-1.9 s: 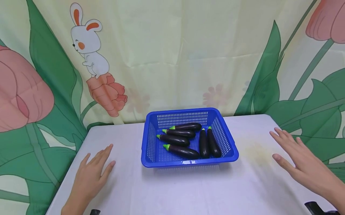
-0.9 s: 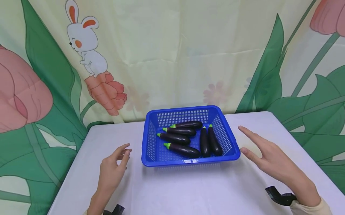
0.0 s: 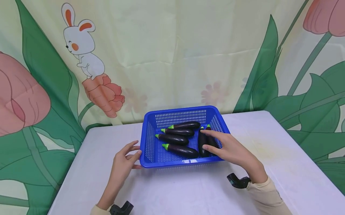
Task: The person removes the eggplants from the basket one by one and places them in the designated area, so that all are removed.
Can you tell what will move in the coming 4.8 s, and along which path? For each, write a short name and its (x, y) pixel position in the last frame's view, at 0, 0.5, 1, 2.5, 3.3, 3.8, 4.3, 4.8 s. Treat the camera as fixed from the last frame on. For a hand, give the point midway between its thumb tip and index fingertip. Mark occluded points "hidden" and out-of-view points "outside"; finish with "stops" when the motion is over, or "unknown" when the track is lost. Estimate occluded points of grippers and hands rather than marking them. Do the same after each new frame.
dark purple eggplant: (181, 150) (181, 150) (181, 150) (181, 151) (186, 142) (202, 131) (225, 123) (235, 124)
right hand: (204, 139) (191, 143) (183, 146) (186, 152) (194, 145) (210, 136) (234, 126) (242, 126)

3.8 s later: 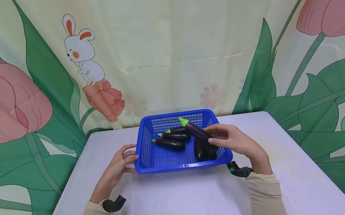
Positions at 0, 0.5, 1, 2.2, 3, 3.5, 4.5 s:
dark purple eggplant: (199, 133) (222, 125) (233, 125) (235, 135) stops
right hand: (208, 137) (232, 127) (240, 126) (240, 136) (242, 135) (239, 130) (212, 136)

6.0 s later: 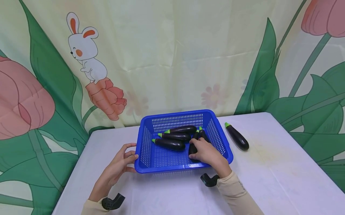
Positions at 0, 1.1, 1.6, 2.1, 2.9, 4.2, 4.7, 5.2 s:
dark purple eggplant: (194, 146) (196, 143) (202, 137) (211, 130) (232, 122) (247, 127) (245, 129) (244, 132)
right hand: (192, 151) (196, 146) (206, 139) (216, 131) (239, 123) (257, 128) stops

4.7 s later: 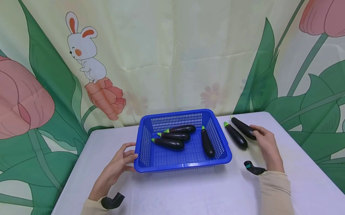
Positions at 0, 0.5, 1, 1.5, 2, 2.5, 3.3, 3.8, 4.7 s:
right hand: (255, 128) (254, 129) (254, 131) (253, 131) (252, 131) (253, 131) (254, 127) (243, 124) (224, 129)

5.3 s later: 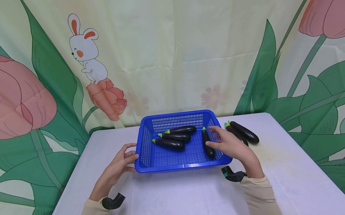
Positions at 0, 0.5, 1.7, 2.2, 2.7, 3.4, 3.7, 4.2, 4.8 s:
dark purple eggplant: (208, 143) (207, 142) (201, 147) (199, 148) (201, 145) (201, 143) (202, 142) (205, 138) (210, 132)
right hand: (209, 135) (206, 136) (202, 147) (201, 147) (202, 145) (202, 143) (204, 141) (208, 137) (215, 131)

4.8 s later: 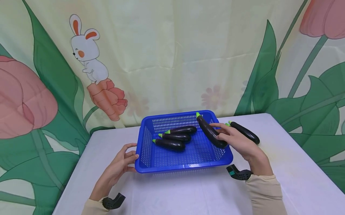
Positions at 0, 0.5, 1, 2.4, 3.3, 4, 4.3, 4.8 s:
dark purple eggplant: (211, 132) (210, 126) (216, 120) (253, 116) (254, 123) (253, 126) (251, 128) (249, 130)
right hand: (216, 131) (215, 126) (221, 122) (258, 117) (264, 122) (264, 125) (264, 126) (261, 128)

